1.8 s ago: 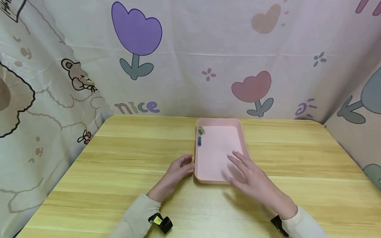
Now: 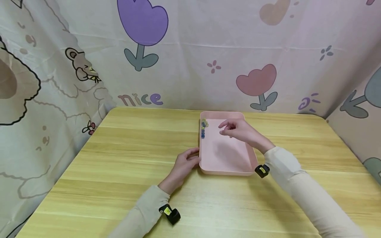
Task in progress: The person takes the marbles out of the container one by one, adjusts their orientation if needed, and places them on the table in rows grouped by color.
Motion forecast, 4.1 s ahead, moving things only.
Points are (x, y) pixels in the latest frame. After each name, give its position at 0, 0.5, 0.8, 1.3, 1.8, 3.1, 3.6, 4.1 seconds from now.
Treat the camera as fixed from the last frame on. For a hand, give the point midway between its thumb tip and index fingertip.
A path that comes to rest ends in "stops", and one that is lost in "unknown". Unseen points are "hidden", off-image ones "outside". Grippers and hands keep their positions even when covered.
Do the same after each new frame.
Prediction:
right hand: (217, 131) (210, 127) (206, 128) (203, 132) (202, 134) (199, 139) (200, 136) (202, 133)

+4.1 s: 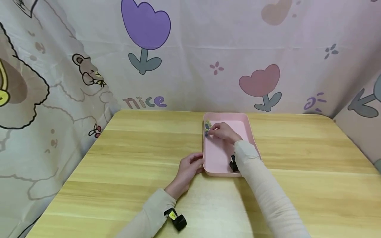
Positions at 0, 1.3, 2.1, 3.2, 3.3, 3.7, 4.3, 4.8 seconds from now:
dark blue glass marble: (208, 134) (214, 120) (215, 125) (211, 139) (211, 140) (212, 148) (205, 159) (207, 170)
right hand: (206, 134) (211, 119) (211, 127) (208, 142) (208, 143) (209, 151) (202, 163) (203, 175)

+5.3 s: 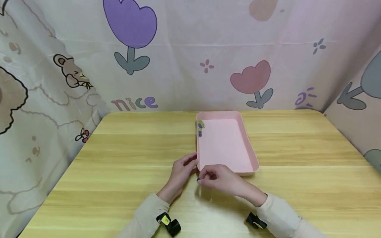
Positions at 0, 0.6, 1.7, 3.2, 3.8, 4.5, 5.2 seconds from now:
dark blue glass marble: (198, 180) (202, 189) (199, 187) stops
right hand: (196, 185) (198, 195) (194, 192) (200, 185) (213, 143) (220, 146) (222, 145)

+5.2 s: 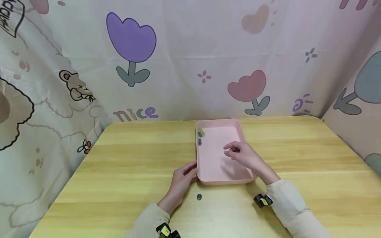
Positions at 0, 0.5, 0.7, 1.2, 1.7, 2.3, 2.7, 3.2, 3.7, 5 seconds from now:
blue-green glass marble: (200, 143) (200, 143) (200, 143) (200, 143) (200, 143) (200, 143) (200, 143) (200, 143) (200, 143) (210, 126)
right hand: (221, 152) (221, 153) (222, 152) (219, 149) (216, 144) (203, 130) (199, 135) (196, 141) (196, 144) (206, 128)

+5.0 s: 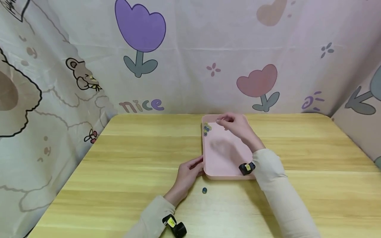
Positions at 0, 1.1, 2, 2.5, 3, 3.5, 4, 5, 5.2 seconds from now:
blue-green glass marble: (218, 121) (220, 132) (222, 149) (224, 161) (219, 172) (216, 178) (216, 180) (216, 189) (217, 190)
right hand: (214, 123) (215, 135) (219, 152) (220, 164) (215, 176) (213, 181) (212, 184) (212, 192) (212, 192)

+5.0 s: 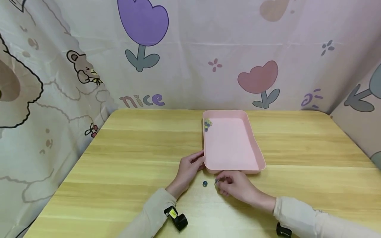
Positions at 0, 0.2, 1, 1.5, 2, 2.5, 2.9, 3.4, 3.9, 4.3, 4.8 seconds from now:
right hand: (213, 186) (212, 186) (212, 188) (212, 188) (212, 189) (212, 188) (213, 188) (216, 188) (224, 175) (221, 145) (220, 140)

